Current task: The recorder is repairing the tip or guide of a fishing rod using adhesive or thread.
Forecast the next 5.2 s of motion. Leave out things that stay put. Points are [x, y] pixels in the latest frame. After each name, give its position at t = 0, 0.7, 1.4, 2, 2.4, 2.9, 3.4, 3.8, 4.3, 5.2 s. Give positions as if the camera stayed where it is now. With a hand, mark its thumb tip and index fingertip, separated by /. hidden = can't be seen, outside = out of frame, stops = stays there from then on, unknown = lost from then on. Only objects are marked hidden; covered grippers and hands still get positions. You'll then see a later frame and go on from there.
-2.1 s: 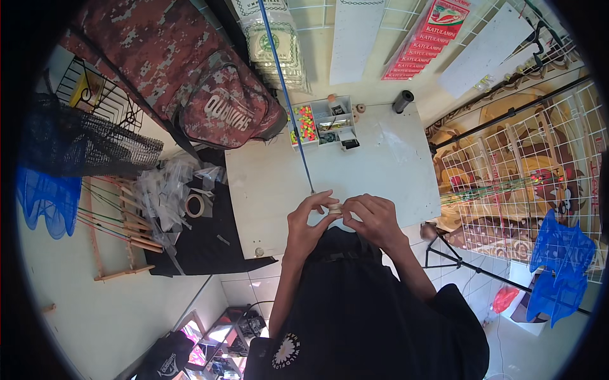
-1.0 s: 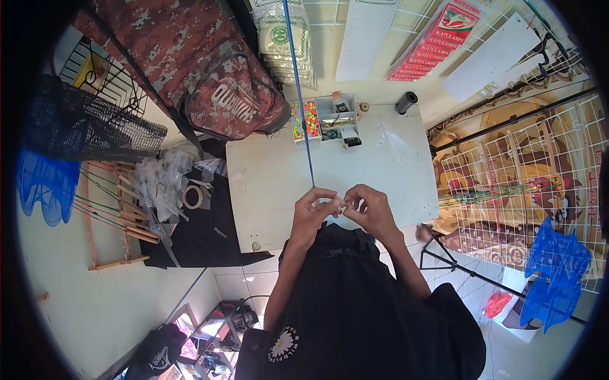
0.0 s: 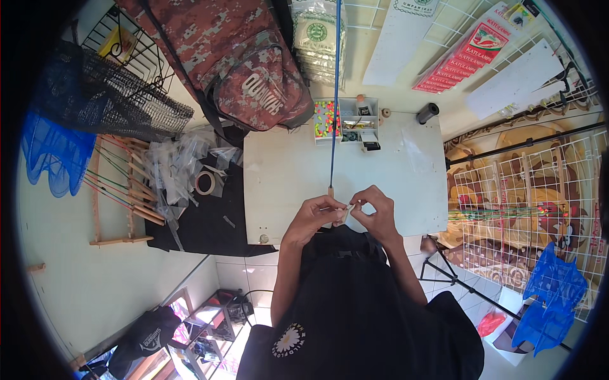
small wooden spool of fishing line: [341, 215] [334, 204] [297, 198] [318, 196] [332, 199] [338, 208] [339, 216] [342, 209] [345, 207] [354, 198]
thin rubber band: [351, 206] [356, 202] [360, 198] [360, 185] stops
left hand: [342, 212]/[344, 208] [332, 208]/[333, 198] [300, 200]/[296, 192] [321, 204]/[317, 187] [335, 209]/[334, 189] [331, 208]/[335, 195] [333, 212]/[337, 198] [328, 204]/[338, 193] [322, 196]/[326, 198] [326, 197]/[330, 199]
right hand: [356, 206]/[355, 201] [352, 214]/[350, 209] [364, 198]/[365, 196] [354, 184]/[354, 173] [338, 205]/[334, 191] [342, 213]/[336, 201] [344, 219]/[337, 209] [349, 214]/[338, 203] [349, 214]/[343, 197] [350, 202]/[348, 189]

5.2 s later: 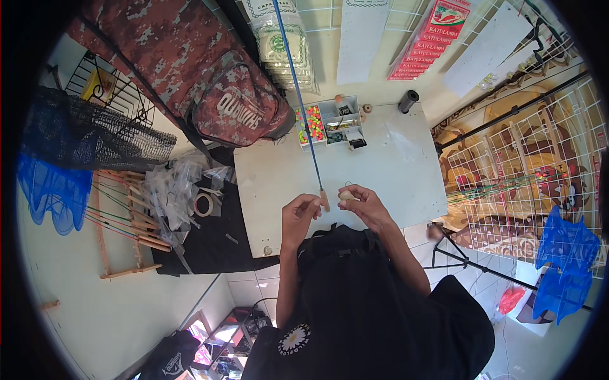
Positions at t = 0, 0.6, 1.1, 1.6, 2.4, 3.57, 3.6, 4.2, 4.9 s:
small wooden spool of fishing line: [346, 198] [347, 199] [365, 187] [410, 170] [348, 185] [345, 200] [345, 200] [339, 201] [337, 202]
left hand: [318, 201]/[322, 202] [297, 197]/[301, 199] [222, 203]/[228, 202] [173, 230]/[178, 225] [345, 200]/[347, 200] [312, 200]/[315, 202] [311, 199]/[314, 201] [308, 203]/[312, 204] [298, 198]/[301, 200]
right hand: [342, 202]/[339, 190] [347, 203]/[345, 189] [366, 189]/[365, 176] [414, 171]/[412, 164] [351, 189]/[351, 171] [347, 189]/[348, 184] [346, 190]/[347, 184] [339, 200]/[346, 193] [362, 196]/[360, 192]

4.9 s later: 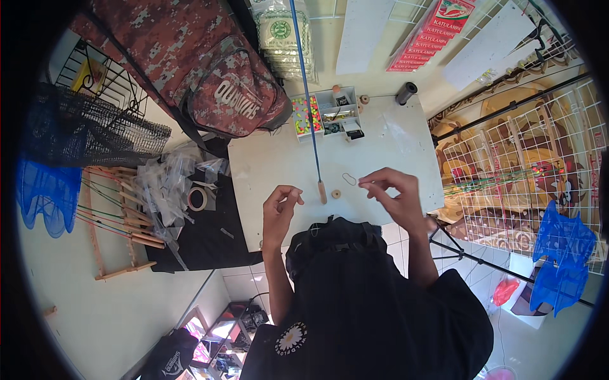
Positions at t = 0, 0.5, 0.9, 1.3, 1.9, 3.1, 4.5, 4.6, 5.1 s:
blue fishing rod with wooden handle: [306, 95] [306, 95] [306, 95] [306, 95] [306, 95] [306, 95] [306, 95] [306, 95] [317, 86]
left hand: [297, 191]/[300, 193] [298, 192]/[300, 192] [304, 188]/[304, 187] [320, 189]/[319, 190] [307, 180]/[310, 180] [315, 175]/[318, 173] [313, 139]/[309, 130] [314, 142]/[309, 133] [322, 148]/[317, 139]
right hand: [364, 188]/[362, 183] [451, 170]/[455, 164] [381, 197]/[379, 172] [340, 201]/[331, 170] [333, 190]/[335, 196] [327, 194]/[326, 182] [337, 157]/[336, 151] [334, 155]/[334, 150] [332, 146]/[334, 142]

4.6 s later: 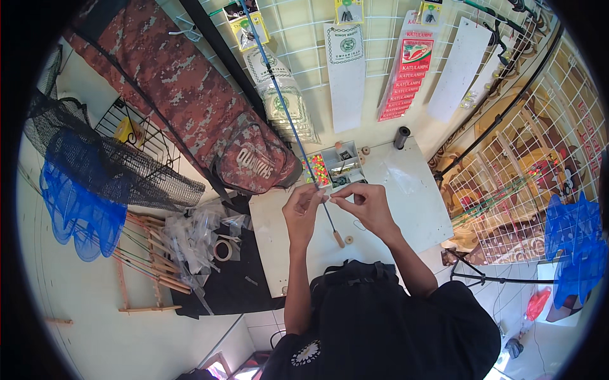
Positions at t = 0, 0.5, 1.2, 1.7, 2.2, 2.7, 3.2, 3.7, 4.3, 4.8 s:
blue fishing rod with wooden handle: [301, 147] [311, 149] [320, 148] [322, 149] [323, 148] [322, 147] [321, 147] [311, 150] [306, 152] [296, 149]
right hand: [337, 202]/[337, 198] [333, 195]/[335, 191] [336, 199]/[341, 194] [335, 197]/[341, 194] [333, 196]/[339, 196] [335, 191]/[338, 188] stops

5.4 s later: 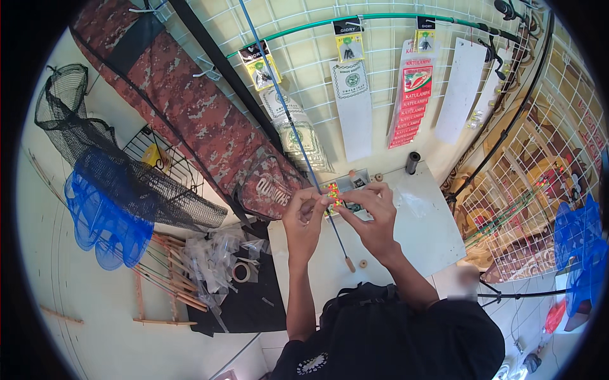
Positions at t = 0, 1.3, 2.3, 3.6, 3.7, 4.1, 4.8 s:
left hand: [325, 199]/[321, 199] [334, 202]/[332, 195] [336, 202]/[333, 190] [339, 202]/[338, 197] [331, 200]/[335, 194] [329, 199]/[331, 192] [326, 199]/[325, 198]
right hand: [341, 211]/[343, 198] [336, 175]/[331, 174] [333, 197]/[329, 190] [338, 188]/[356, 174] [338, 194]/[361, 182] [337, 208]/[354, 195] [339, 210]/[339, 198]

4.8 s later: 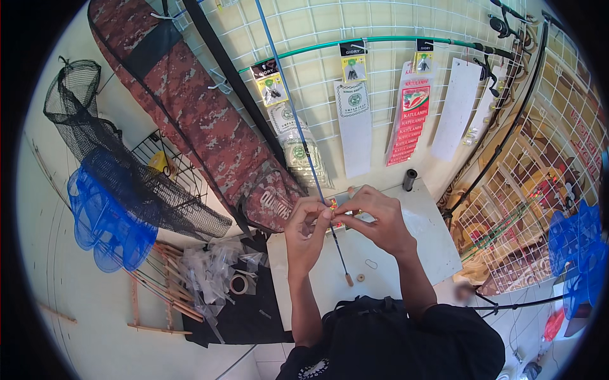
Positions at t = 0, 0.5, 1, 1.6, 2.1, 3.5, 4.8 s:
blue fishing rod with wooden handle: [319, 190] [322, 192] [333, 190] stops
left hand: [328, 212]/[328, 211] [331, 214]/[329, 208] [339, 216]/[333, 211] stops
right hand: [341, 223]/[341, 211] [345, 199]/[348, 193] [340, 177]/[344, 171] [340, 170]/[346, 164] [336, 168]/[341, 158] [342, 183]/[336, 168] [349, 171]/[351, 158]

